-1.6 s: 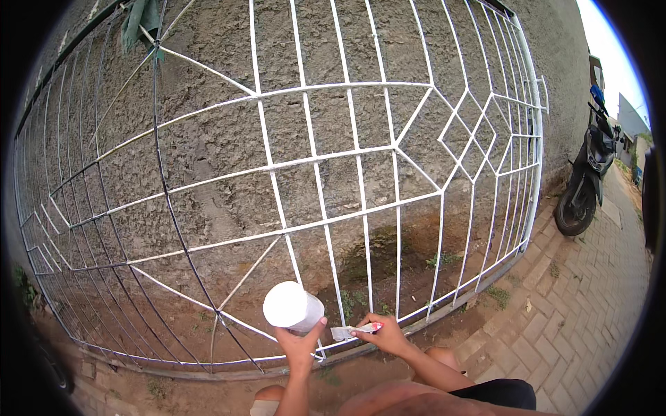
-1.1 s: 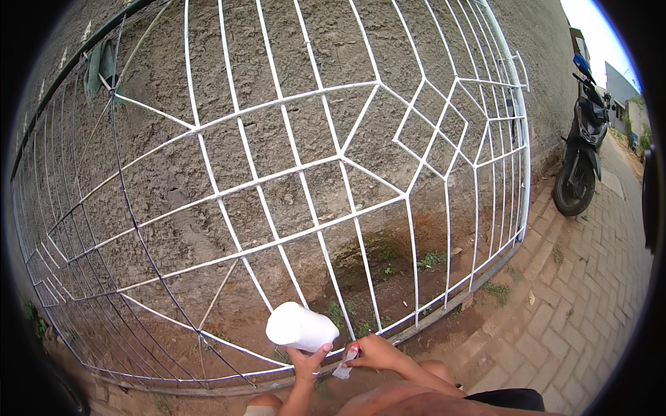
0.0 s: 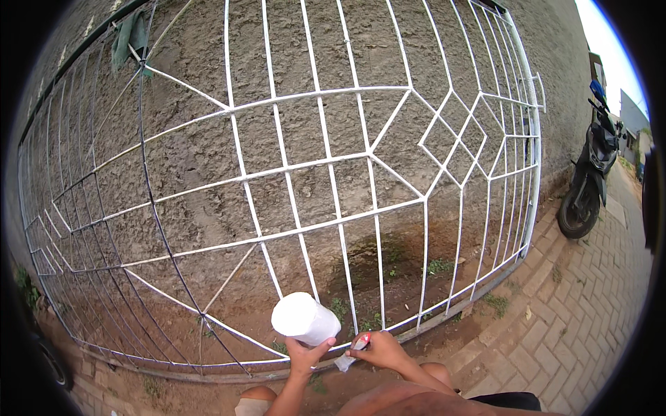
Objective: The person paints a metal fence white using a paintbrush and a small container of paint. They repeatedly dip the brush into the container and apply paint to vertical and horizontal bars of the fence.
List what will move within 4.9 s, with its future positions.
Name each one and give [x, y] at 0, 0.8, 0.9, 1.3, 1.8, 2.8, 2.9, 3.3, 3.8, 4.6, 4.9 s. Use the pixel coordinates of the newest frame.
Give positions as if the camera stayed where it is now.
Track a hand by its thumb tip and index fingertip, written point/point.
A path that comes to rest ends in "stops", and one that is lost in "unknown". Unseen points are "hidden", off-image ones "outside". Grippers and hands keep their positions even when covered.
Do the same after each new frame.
small plastic cup of white paint: [305, 319] [298, 349] [295, 351] [231, 283] outside hidden outside outside outside [297, 18] [266, 45]
paintbrush with red-tipped handle: [352, 354] [353, 370] [358, 369] [394, 386] outside hidden hidden hidden outside outside outside
left hand: [332, 339]/[304, 318] [329, 364]/[302, 338] [325, 367]/[300, 339] [273, 309]/[239, 278] outside/[380, 8] unknown
right hand: [347, 354]/[356, 352] [354, 366]/[356, 362] [356, 369]/[358, 365] [398, 381]/[408, 389] outside unknown

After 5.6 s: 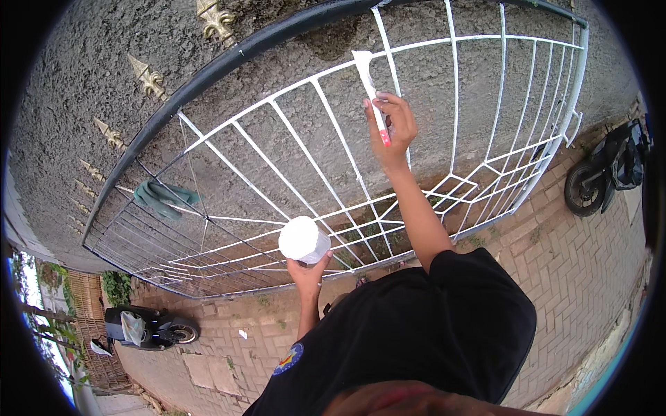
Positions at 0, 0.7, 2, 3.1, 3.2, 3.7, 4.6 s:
small plastic cup of white paint: [304, 241] [292, 235] [296, 231] [313, 225] [314, 224] [329, 222] [337, 221]
paintbrush with red-tipped handle: [371, 96] [375, 91] [429, 88] [433, 82] [434, 78] [457, 64] [492, 41]
left hand: [330, 251]/[298, 237] [318, 244]/[289, 231] [318, 241]/[289, 226] [336, 236]/[306, 223] [337, 236]/[307, 223] [353, 233]/[324, 222] [363, 231]/[331, 217]
right hand: [364, 110]/[374, 108] [376, 96]/[384, 99] [423, 86]/[429, 91] [430, 84]/[440, 88] [431, 81]/[440, 85] [457, 70]/[465, 76] [488, 40]/[492, 45]

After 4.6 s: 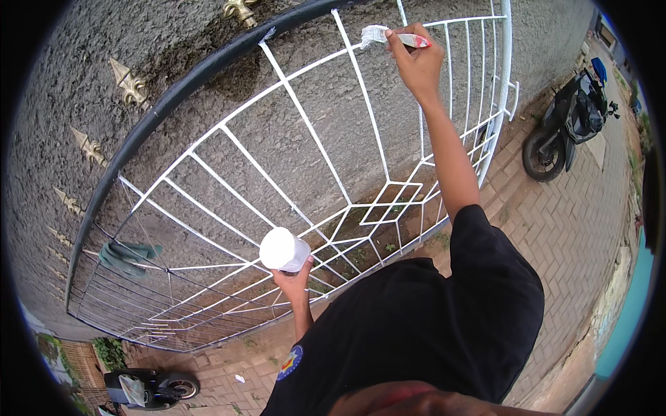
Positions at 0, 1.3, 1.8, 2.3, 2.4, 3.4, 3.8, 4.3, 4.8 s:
small plastic cup of white paint: [284, 252] [294, 251] [288, 253] [281, 255] [282, 255] [276, 246] [276, 242] [278, 246] [307, 256]
paintbrush with red-tipped handle: [393, 37] [385, 23] [395, 41] [395, 78] [392, 77] [422, 51] [415, 57] [416, 49] [426, 183]
left hand: [310, 257]/[278, 249] [320, 259]/[286, 249] [313, 259]/[283, 252] [307, 260]/[277, 255] [307, 260]/[277, 255] [302, 252]/[271, 247] [303, 250]/[272, 243] [304, 252]/[272, 245] [330, 267]/[301, 253]
right hand: [388, 37]/[395, 42] [388, 26]/[381, 19] [399, 40]/[403, 41] [390, 81]/[394, 82] [389, 78]/[393, 80] [419, 53]/[422, 55] [409, 59]/[414, 61] [415, 52]/[422, 55] [432, 180]/[433, 180]

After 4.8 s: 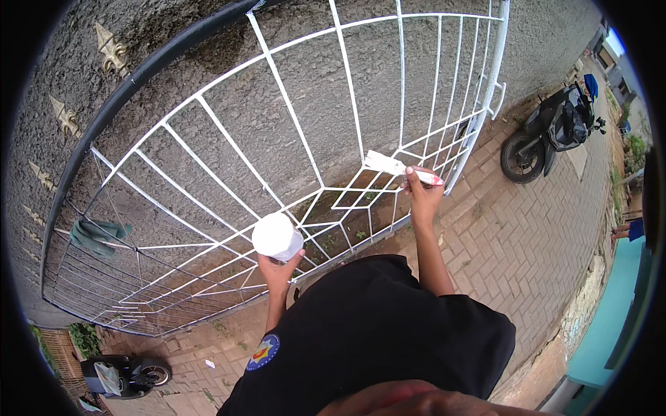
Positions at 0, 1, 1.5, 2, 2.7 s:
small plastic cup of white paint: [277, 238] [301, 348] [327, 414] outside outside
paintbrush with red-tipped handle: [403, 170] [366, 289] [374, 343] [471, 363] [505, 393]
left hand: [300, 251]/[271, 235] [326, 361]/[297, 344] outside/[326, 409] outside outside
right hand: [409, 167]/[410, 168] [394, 288]/[376, 293] [392, 334]/[378, 338] [486, 360]/[472, 360] [511, 395]/[511, 383]

